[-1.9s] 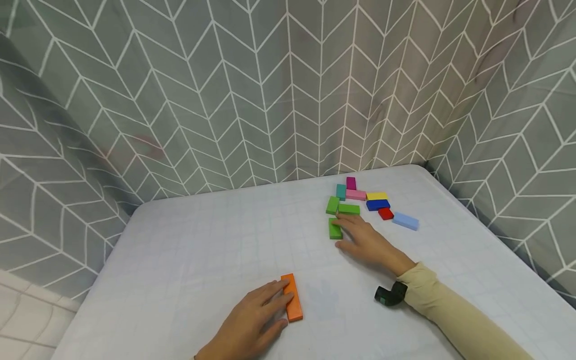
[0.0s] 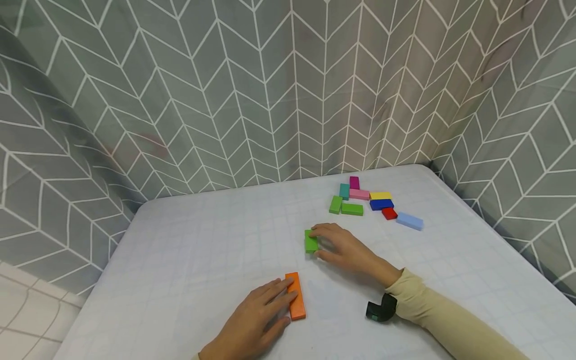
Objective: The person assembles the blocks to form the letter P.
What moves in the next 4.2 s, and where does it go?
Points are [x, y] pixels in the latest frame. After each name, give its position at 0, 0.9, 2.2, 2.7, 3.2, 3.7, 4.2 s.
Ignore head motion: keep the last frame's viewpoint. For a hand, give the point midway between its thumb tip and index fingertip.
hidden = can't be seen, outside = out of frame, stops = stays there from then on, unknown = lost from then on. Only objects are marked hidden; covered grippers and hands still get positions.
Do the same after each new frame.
green block: [311, 241] [291, 260] stops
green block: [352, 209] [352, 209] [351, 216] [335, 220] [290, 233] [286, 240] [287, 240]
left hand: [292, 311] [292, 311] [295, 289] [295, 289] unknown
right hand: [311, 247] [290, 267] [349, 225] [333, 224] [289, 236] [284, 244] [289, 239]

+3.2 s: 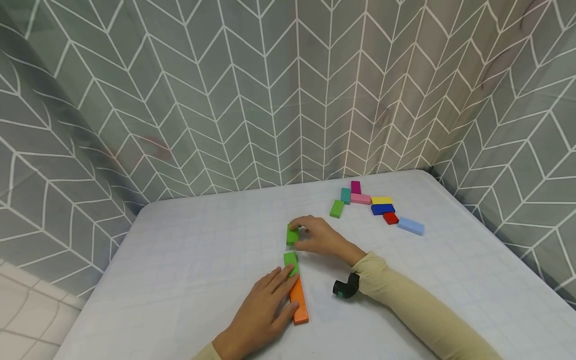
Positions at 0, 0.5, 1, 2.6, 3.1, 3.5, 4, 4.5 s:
green block: [337, 208] [337, 208] [337, 208] [338, 217] [315, 216] [290, 220] [284, 225] [285, 226]
right hand: [291, 239] [287, 247] [291, 242] [338, 225] [315, 221] [290, 225] [284, 229] [293, 225]

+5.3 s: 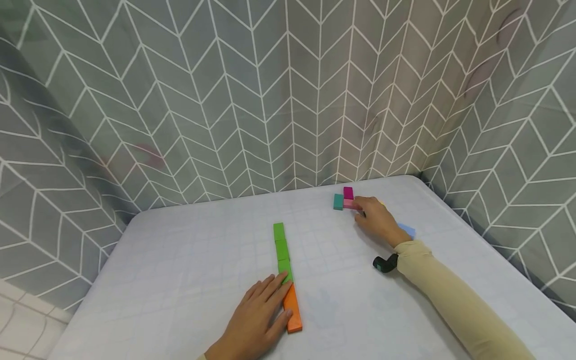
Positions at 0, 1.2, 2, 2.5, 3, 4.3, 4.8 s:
teal block: [338, 202] [295, 206] [276, 216] stops
light pink block: [351, 204] [351, 204] [351, 204] [351, 204] hidden [298, 207] [287, 209]
right hand: [354, 210] [296, 210] [276, 219] [279, 216] [335, 204] [302, 208] [290, 208]

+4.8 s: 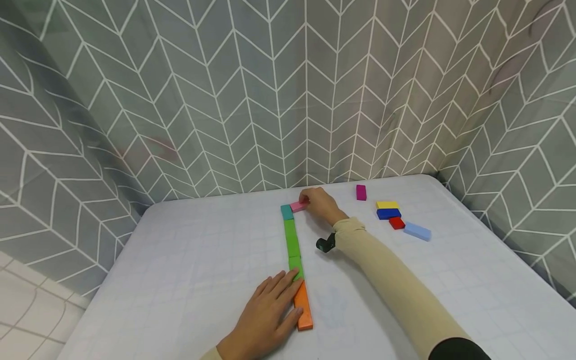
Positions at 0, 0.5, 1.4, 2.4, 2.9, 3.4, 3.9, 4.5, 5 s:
yellow block: [387, 205] [387, 205] [391, 205] [365, 198] [327, 199] [318, 204] stops
magenta block: [361, 192] [361, 192] [361, 192] [361, 192] [361, 192] [361, 192] [360, 195] [370, 197] [352, 205]
right hand: [302, 205] [330, 197] [393, 207] [366, 199] [326, 200] [317, 204] [355, 194] [366, 200] [348, 208]

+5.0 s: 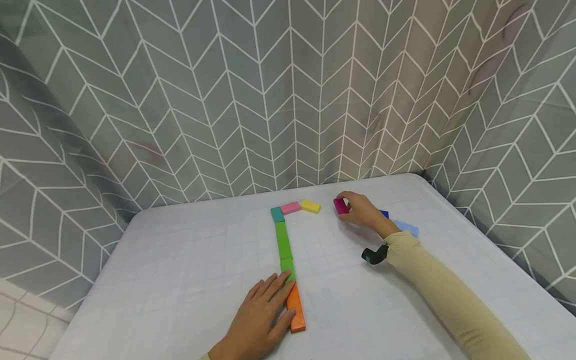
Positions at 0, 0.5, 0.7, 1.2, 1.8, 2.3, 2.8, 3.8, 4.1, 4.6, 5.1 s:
magenta block: [341, 205] [326, 213] stops
dark blue block: [384, 214] [384, 214] [384, 214] [384, 214] [372, 217] [339, 229] [330, 234] stops
light blue block: [407, 228] [407, 228] [407, 228] [407, 228] [407, 228] [407, 228] [407, 228] [404, 227] [407, 230] [373, 230] [323, 247]
right hand: [337, 208] [322, 217] [322, 217] [367, 210] [368, 218] [336, 232] [327, 236] [398, 229] [402, 232] [368, 234] [320, 251]

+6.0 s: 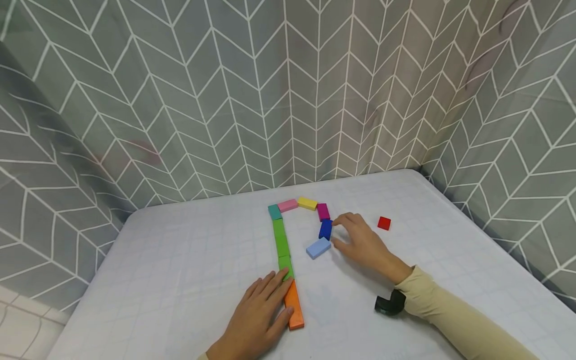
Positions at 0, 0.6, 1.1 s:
right hand: [335, 234] [370, 228] unknown

